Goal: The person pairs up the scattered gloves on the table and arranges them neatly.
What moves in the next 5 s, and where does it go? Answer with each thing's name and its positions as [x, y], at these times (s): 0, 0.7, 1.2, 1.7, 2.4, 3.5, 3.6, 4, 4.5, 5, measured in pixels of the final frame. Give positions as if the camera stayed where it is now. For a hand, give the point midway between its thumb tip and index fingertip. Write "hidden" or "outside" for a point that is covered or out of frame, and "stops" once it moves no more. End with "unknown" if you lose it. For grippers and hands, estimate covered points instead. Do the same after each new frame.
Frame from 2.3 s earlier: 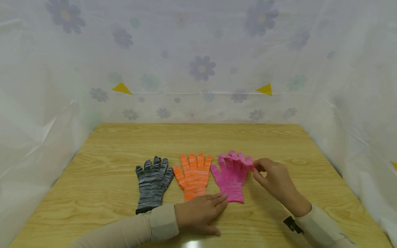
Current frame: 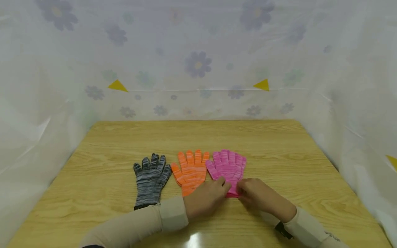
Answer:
left hand: [226, 193] [225, 196] [224, 201] [223, 207] [226, 204] [224, 211] [223, 211] [228, 205] [235, 204] [238, 206]
right hand: [241, 197] [242, 196] [243, 197] [243, 197] [243, 197] [245, 159] [245, 161] [250, 160] stops

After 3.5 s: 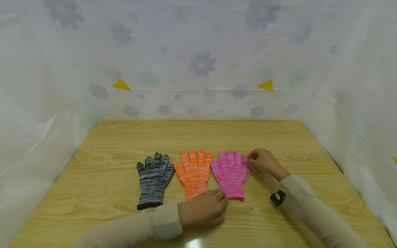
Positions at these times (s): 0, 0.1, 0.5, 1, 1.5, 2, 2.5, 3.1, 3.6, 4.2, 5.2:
left hand: [226, 211] [226, 211] [231, 205] [238, 205] [241, 206] [241, 209] stops
right hand: [248, 160] [248, 161] [253, 160] [252, 160] [252, 160] [250, 161] [252, 159] [248, 154] [245, 155] [246, 156] [238, 151]

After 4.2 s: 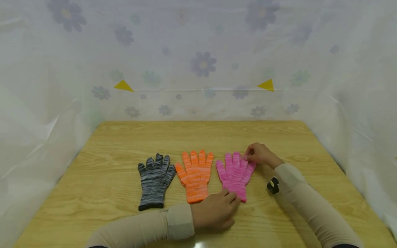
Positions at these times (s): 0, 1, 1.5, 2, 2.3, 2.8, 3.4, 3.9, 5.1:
right hand: [247, 157] [239, 152] [229, 153] [230, 153] [228, 154] [222, 164] [223, 175] [233, 180] unknown

